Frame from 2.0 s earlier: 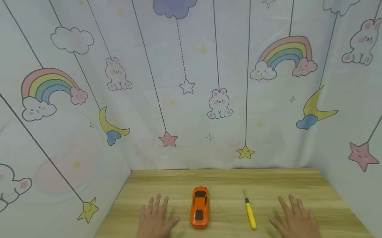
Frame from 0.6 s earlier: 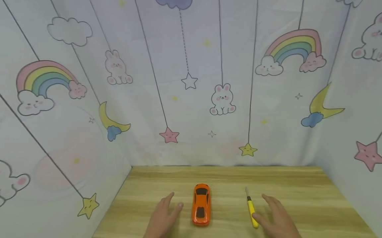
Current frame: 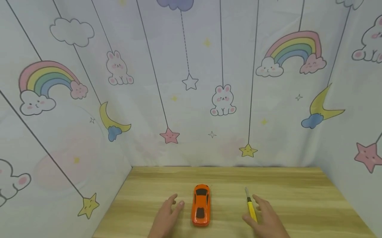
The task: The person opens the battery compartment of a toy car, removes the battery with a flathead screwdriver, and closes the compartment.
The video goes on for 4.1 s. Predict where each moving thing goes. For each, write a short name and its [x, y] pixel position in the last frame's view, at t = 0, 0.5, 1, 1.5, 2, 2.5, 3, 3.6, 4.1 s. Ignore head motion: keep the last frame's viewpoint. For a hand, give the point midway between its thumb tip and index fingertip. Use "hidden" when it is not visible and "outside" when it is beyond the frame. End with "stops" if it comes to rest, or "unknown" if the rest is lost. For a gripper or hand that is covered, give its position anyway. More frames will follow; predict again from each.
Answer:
left hand: [177, 196] [179, 195] [180, 196] [187, 202] [192, 203] [193, 204] [194, 206] [194, 209] [194, 210]
right hand: [243, 203] [238, 204] [232, 205] [227, 207] [221, 209] [216, 211] [213, 210] [206, 211] [204, 212]

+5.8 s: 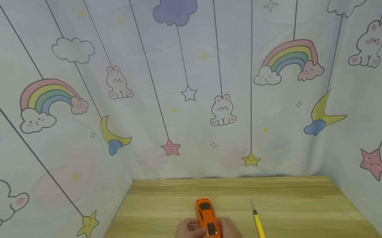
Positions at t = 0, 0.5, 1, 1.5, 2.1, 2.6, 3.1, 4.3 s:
left hand: [199, 224] [201, 222] [201, 221] [197, 216] [197, 212] [197, 214] [197, 214] [199, 211]
right hand: [208, 226] [208, 224] [209, 223] [211, 225] [213, 224] [216, 224] [217, 223] [219, 215]

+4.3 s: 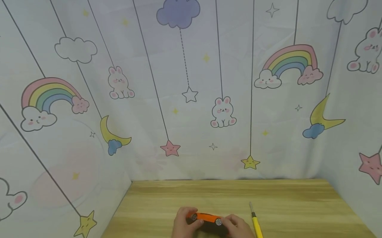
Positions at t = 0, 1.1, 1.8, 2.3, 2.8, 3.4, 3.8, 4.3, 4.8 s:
left hand: [198, 214] [198, 212] [197, 212] [198, 212] [198, 211] [193, 209] [191, 210] [191, 213] [195, 217]
right hand: [218, 218] [218, 219] [219, 219] [219, 220] [219, 221] [220, 222] [221, 223] [221, 225] [221, 229]

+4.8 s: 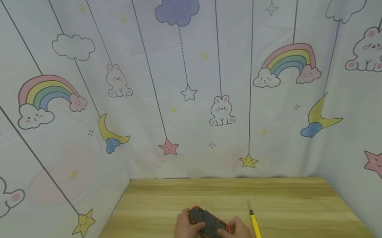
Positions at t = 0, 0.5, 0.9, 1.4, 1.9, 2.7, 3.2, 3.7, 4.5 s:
left hand: [193, 215] [194, 213] [194, 213] [195, 211] [196, 211] [201, 217] [204, 220] stops
right hand: [219, 227] [219, 222] [215, 219] [215, 222] [214, 225] [214, 226] [214, 226] [214, 226] [212, 215]

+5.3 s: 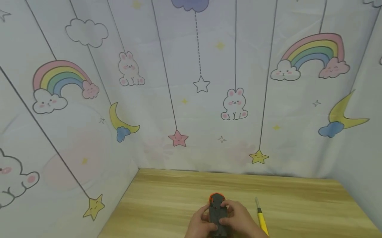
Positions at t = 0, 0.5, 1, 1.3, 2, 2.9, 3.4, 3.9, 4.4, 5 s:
black battery cover: [218, 216] [218, 215] [219, 216] [218, 216] [222, 212] [233, 208] [237, 206] [239, 209] stops
right hand: [217, 211] [217, 211] [218, 208] [220, 207] [223, 205] [235, 201] [238, 199] [238, 200] stops

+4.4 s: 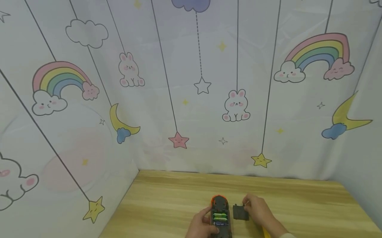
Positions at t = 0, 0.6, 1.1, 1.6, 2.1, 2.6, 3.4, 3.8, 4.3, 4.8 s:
yellow-handled screwdriver: [266, 233] [266, 233] [266, 233] [266, 233] [266, 233] [266, 233] [263, 233] [262, 234] [257, 230] [252, 231]
right hand: [240, 205] [239, 205] [240, 204] [245, 203] [249, 207] [253, 212] [258, 221] [258, 219] [254, 213] [248, 212]

